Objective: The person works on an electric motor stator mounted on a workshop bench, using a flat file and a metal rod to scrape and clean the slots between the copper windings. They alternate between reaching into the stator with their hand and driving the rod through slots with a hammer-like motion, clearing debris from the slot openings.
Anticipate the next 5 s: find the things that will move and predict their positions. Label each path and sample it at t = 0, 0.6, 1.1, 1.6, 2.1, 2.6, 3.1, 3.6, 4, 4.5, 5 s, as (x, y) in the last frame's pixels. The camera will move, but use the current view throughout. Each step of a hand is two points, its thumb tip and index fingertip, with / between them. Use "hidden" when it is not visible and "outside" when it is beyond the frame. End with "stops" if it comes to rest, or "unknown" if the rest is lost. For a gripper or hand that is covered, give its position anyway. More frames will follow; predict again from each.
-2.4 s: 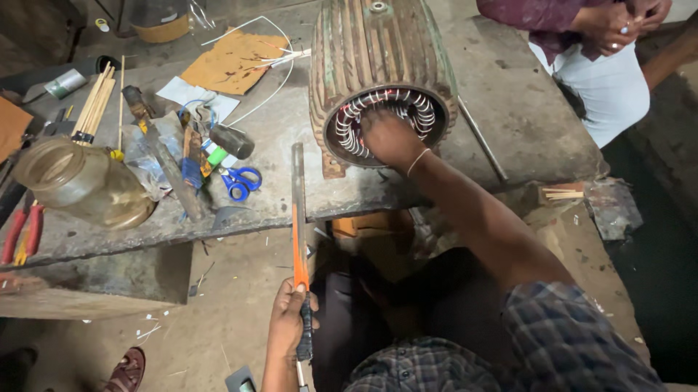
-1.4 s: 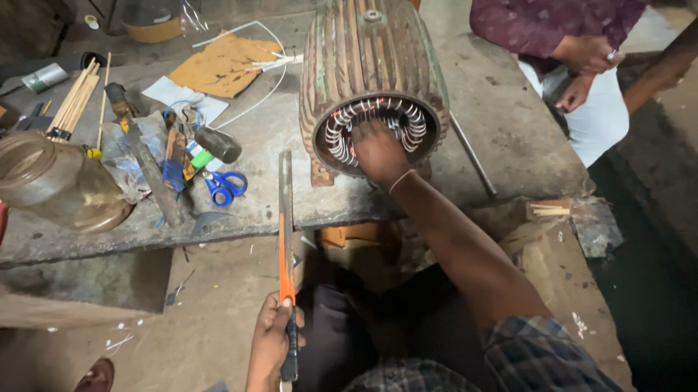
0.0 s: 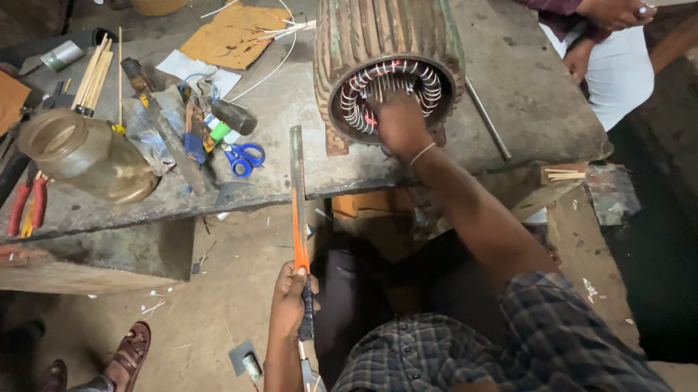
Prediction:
orange hacksaw blade with taped handle: (300, 232) (269, 250) (305, 242) (373, 185) (369, 176) (371, 176) (372, 169) (373, 169) (374, 176) (377, 185) (373, 194)
steel rod: (487, 119) (487, 108) (475, 109) (499, 136) (436, 169) (456, 166) (424, 167) (392, 167) (390, 167) (402, 163) (425, 157)
short wooden sliver: hidden (474, 125) (465, 136) stops
left hand: (302, 269)/(309, 268) (269, 315)/(273, 310) (282, 333)/(287, 321) (366, 230)/(370, 233) (367, 202)/(373, 206) (366, 198)/(374, 204) (369, 186)/(375, 193) (369, 184)/(376, 194) (371, 195)/(379, 203) (373, 212)/(381, 218) (369, 237)/(379, 241)
right hand: (381, 114)/(369, 101) (476, 128)/(475, 129) (475, 127)/(485, 117) (489, 169)/(478, 188) (438, 200)/(431, 201) (427, 188)/(422, 195) (405, 199)/(404, 193) (417, 197)/(410, 196) (415, 203)/(411, 198) (416, 197)/(412, 196) (429, 197)/(429, 190)

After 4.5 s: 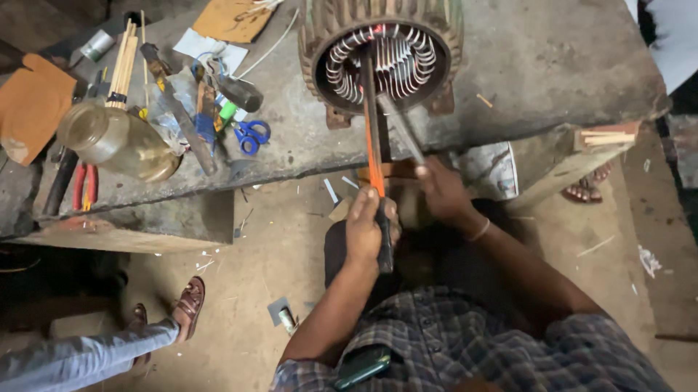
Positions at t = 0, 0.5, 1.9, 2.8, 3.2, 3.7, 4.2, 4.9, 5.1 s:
orange hacksaw blade with taped handle: (375, 161) (372, 172) (367, 172) (369, 174) (367, 154) (366, 148) (369, 139) (356, 183) (331, 242)
steel rod: (406, 135) (434, 127) (431, 119) (445, 132) (387, 132) (476, 123) (393, 132) (515, 89) (509, 82)
left hand: (371, 191)/(380, 197) (367, 218)/(379, 221) (360, 220)/(369, 218) (363, 222)/(373, 223) (359, 184)/(365, 190) (359, 172)/(363, 174) (365, 158)/(371, 163) (332, 249)/(341, 246) (308, 298)/(317, 295)
right hand: (425, 172)/(422, 171) (441, 172)/(443, 163) (442, 166)/(438, 165) (449, 168)/(446, 181) (406, 172)/(405, 166) (453, 163)/(441, 170) (408, 172)/(406, 174) (514, 128)/(516, 117) (518, 94)/(518, 80)

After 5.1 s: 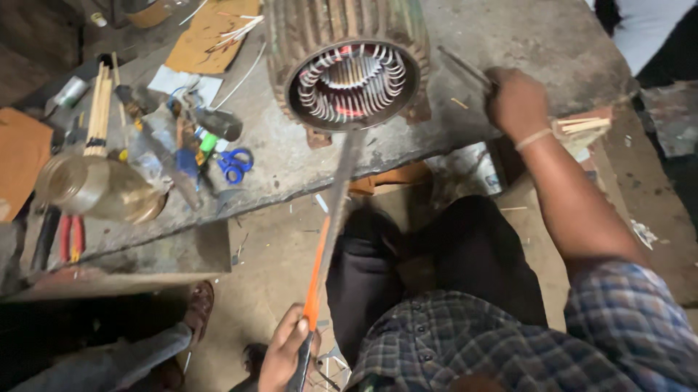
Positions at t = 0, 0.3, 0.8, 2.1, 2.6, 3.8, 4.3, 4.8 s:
orange hacksaw blade with taped handle: (323, 259) (296, 253) (268, 258) (271, 256) (277, 260) (356, 182) (355, 188) (356, 189)
steel rod: (480, 78) (475, 79) (481, 84) (481, 84) (481, 84) (521, 78) (451, 121) (373, 151)
short wooden sliver: (459, 103) (459, 103) (361, 128) (334, 84) hidden hidden hidden hidden
left hand: (305, 321)/(315, 317) (286, 316)/(294, 315) (262, 320)/(271, 319) (268, 316)/(279, 309) (271, 319)/(283, 316) (358, 229)/(364, 234) stops
right hand: (491, 89)/(489, 75) (475, 108)/(476, 100) (373, 134)/(369, 127) (346, 88)/(341, 84) (353, 133)/(345, 133) (501, 136)/(498, 143) (456, 163)/(453, 167) (400, 184)/(396, 182)

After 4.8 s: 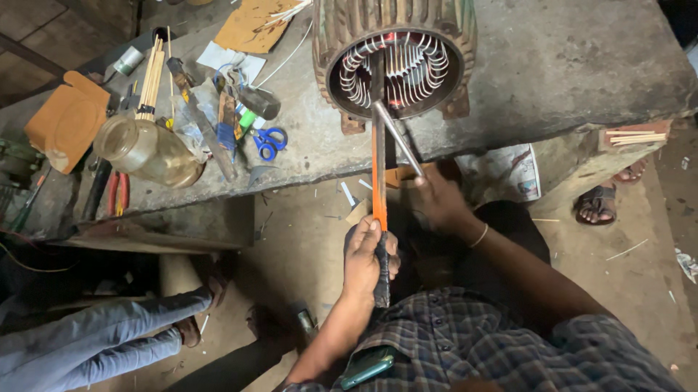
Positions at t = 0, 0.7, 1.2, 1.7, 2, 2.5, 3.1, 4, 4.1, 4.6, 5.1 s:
orange hacksaw blade with taped handle: (380, 180) (380, 172) (382, 172) (379, 174) (380, 173) (379, 174) (369, 182) (370, 186) (371, 183) (370, 178) (373, 165)
steel rod: (401, 145) (401, 148) (436, 153) (442, 153) (447, 149) (435, 138) (488, 167) (454, 140) (472, 143) (463, 146) (503, 153)
left hand: (375, 225)/(385, 225) (373, 212)/(382, 211) (376, 214)/(385, 215) (377, 214)/(384, 216) (376, 212)/(384, 214) (374, 212)/(383, 215) (360, 227)/(371, 226) (364, 235)/(373, 237) (363, 230)/(373, 234) (363, 221)/(372, 224) (366, 196)/(372, 202)
right hand: (425, 181)/(421, 178) (427, 185)/(425, 178) (438, 190)/(436, 197) (437, 191)/(432, 197) (443, 188)/(437, 195) (434, 179)/(426, 184) (440, 187)/(437, 180) (450, 183)/(448, 192) (456, 180)/(446, 188) (439, 183)/(434, 185) (443, 182)/(432, 181)

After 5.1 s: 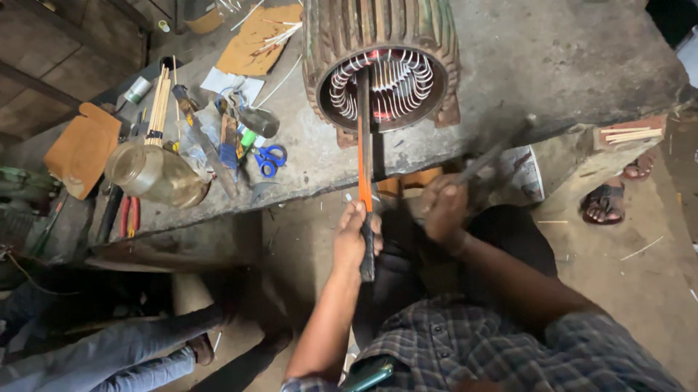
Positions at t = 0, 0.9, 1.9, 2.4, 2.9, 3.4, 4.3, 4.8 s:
orange hacksaw blade with taped handle: (365, 174) (368, 162) (367, 158) (321, 248) (302, 242) (284, 236) (311, 198) (323, 205)
steel rod: (489, 156) (387, 148) (431, 162) (500, 79) (511, 83) stops
thin wooden stick: hidden hidden hidden hidden hidden hidden (428, 143) (374, 85)
left hand: (360, 206)/(366, 211) (364, 181)/(369, 186) (362, 179)/(371, 186) (298, 313)/(305, 311) unknown
right hand: (436, 188)/(425, 187) (414, 195)/(413, 194) (429, 201)/(431, 201) (507, 96)/(511, 98) (648, 150)/(639, 137) (625, 136)/(624, 124) (464, 151)/(461, 147) (379, 99)/(381, 96)

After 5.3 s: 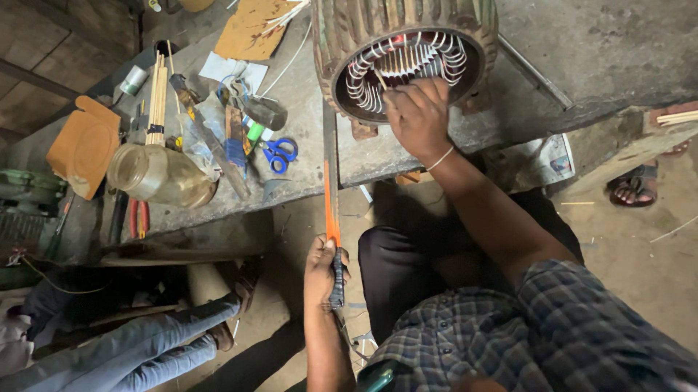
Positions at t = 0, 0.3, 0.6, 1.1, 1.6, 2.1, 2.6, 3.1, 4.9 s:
orange hacksaw blade with taped handle: (332, 201) (331, 201) (335, 206) (338, 208) (328, 222) (313, 242) (368, 213) (394, 182) (326, 266)
steel rod: (534, 71) (534, 71) (534, 71) (534, 71) (534, 71) (534, 71) (545, 58) (483, 140) (568, 87)
left hand: (331, 241)/(338, 242) (331, 240)/(338, 242) (332, 244)/(339, 246) (336, 248)/(342, 251) (327, 264)/(332, 268) (312, 300)/(318, 299) (359, 281)/(365, 284) (393, 229)/(401, 235) (319, 323)/(328, 317)
right hand: (385, 101)/(388, 95) (377, 104)/(379, 94) (382, 108)/(385, 84) (380, 107)/(385, 82) (374, 112)/(380, 89) (430, 131)/(431, 101) (552, 81)/(562, 78) (488, 183)/(485, 189) (553, 138)/(552, 134)

